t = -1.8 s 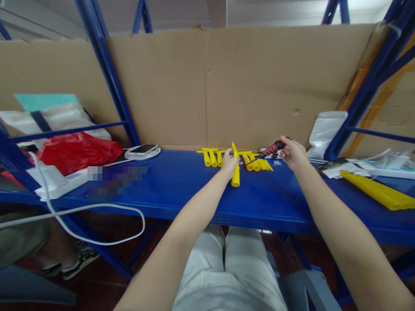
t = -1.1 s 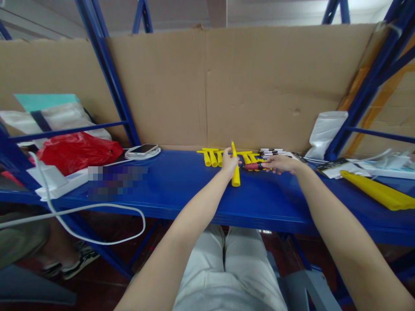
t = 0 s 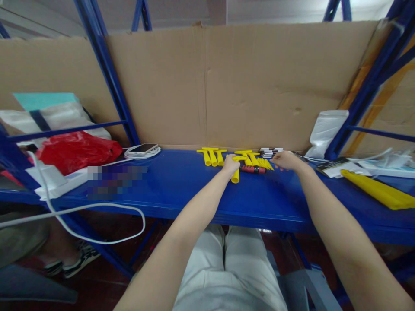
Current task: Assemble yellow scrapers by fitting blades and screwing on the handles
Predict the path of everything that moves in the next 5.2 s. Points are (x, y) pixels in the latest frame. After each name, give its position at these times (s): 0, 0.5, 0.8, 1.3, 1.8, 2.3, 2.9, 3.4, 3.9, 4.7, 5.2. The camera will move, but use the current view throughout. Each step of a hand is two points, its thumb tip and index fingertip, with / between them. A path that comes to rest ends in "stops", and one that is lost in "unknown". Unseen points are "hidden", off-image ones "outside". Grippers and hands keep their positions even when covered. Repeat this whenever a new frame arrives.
yellow scraper: (235, 170) (237, 170) (237, 170) (239, 167) (239, 168) (238, 168) (239, 169) (235, 167) (235, 167) (231, 157) (227, 155)
black and white packaging card: (298, 156) (298, 156) (298, 156) (298, 156) (295, 156) (291, 150) (285, 142) (275, 147) (268, 149) (264, 150) (256, 153)
left hand: (238, 166)/(236, 155) (239, 165)/(237, 155) (239, 164)/(238, 156) (238, 162)/(237, 155) (237, 162)/(236, 156) (237, 162)/(236, 156) (239, 164)/(235, 156) (238, 161)/(231, 152) (240, 162)/(233, 151) (227, 150)/(224, 147) (222, 149)/(218, 146)
right hand: (270, 161)/(272, 166) (290, 159)/(296, 158) (294, 159)/(302, 159) (284, 159)/(291, 159) (288, 159)/(290, 155) unknown

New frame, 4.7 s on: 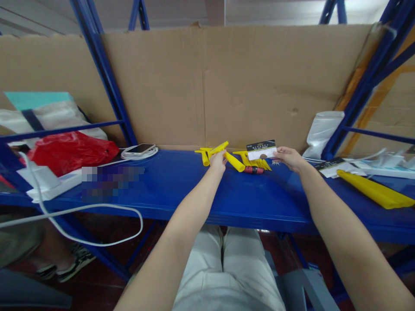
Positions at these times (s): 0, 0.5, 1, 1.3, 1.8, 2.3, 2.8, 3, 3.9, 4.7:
yellow scraper: (229, 157) (226, 155) (246, 164) (252, 172) (261, 169) (259, 172) (257, 173) (257, 173) (258, 169) (365, 184)
black and white packaging card: (261, 150) (253, 153) (242, 151) (245, 149) (248, 144) (242, 151) (240, 154) (239, 154) (243, 149) (343, 156)
left hand: (225, 151)/(222, 148) (220, 150)/(215, 146) (233, 152)/(233, 148) (241, 152)/(242, 150) (241, 143)/(244, 146) (241, 156)/(237, 146) (236, 154)/(226, 145) (236, 155)/(227, 145) unknown
right hand: (269, 154)/(274, 153) (261, 155)/(265, 153) (249, 152)/(253, 152) (252, 149)/(255, 150) (258, 146)/(260, 146) (254, 153)/(254, 151) (257, 155)/(251, 149) (251, 155)/(248, 152) (251, 163)/(241, 159) (351, 173)/(335, 170)

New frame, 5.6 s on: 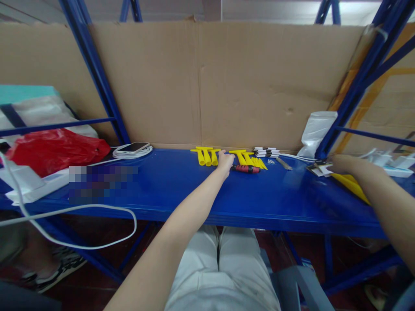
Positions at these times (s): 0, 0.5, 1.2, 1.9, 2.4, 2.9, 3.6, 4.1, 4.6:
yellow scraper: (353, 181) (365, 187) stops
yellow T-shaped scraper handle: (241, 157) (241, 157) (235, 157) (235, 157) (236, 152) (250, 147) (249, 151) (240, 157) (236, 158)
right hand: (327, 166)/(325, 168) (249, 162)/(243, 161) (239, 163)/(235, 161) (242, 162)/(232, 155) (242, 156)/(238, 146) (257, 141)/(262, 133) (267, 143)/(266, 139) (252, 147)/(251, 146) (250, 147)/(248, 150)

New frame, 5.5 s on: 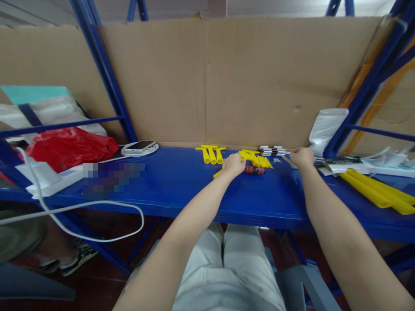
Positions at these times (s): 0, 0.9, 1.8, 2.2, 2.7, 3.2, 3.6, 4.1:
metal scraper blade: (290, 162) (289, 161) (284, 143) (256, 143) (247, 149) stops
left hand: (244, 159)/(240, 158) (245, 159)/(241, 158) (245, 159)/(241, 158) (245, 159)/(241, 158) (244, 156)/(240, 155) (242, 158)/(244, 147) (243, 158)/(248, 150) (244, 159)/(248, 152)

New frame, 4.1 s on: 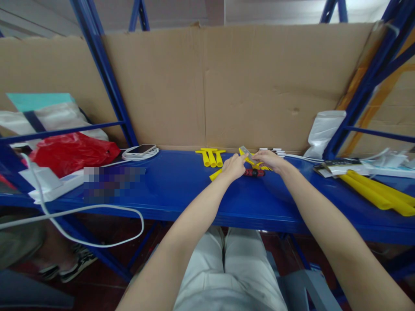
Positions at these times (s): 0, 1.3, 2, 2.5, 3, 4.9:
metal scraper blade: (247, 155) (258, 157) (256, 157) stops
yellow clamp plate: hidden hidden hidden hidden (267, 162) (268, 148)
left hand: (243, 161)/(247, 154) (253, 166)/(259, 157) (249, 162)/(254, 154) stops
right hand: (250, 159)/(252, 160) (253, 153)/(256, 153) (267, 153)/(267, 155) (266, 165)/(271, 166) (269, 165)/(271, 163) (267, 147)/(266, 143)

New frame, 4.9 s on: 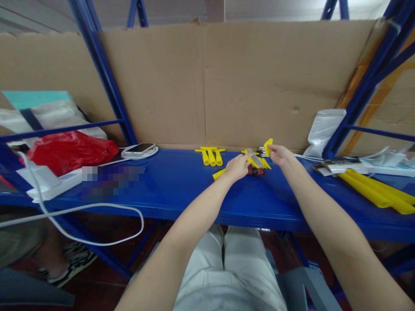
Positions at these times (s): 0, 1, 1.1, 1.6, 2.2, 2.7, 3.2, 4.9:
yellow clamp plate: (268, 147) (255, 155) (254, 156) (254, 157) stops

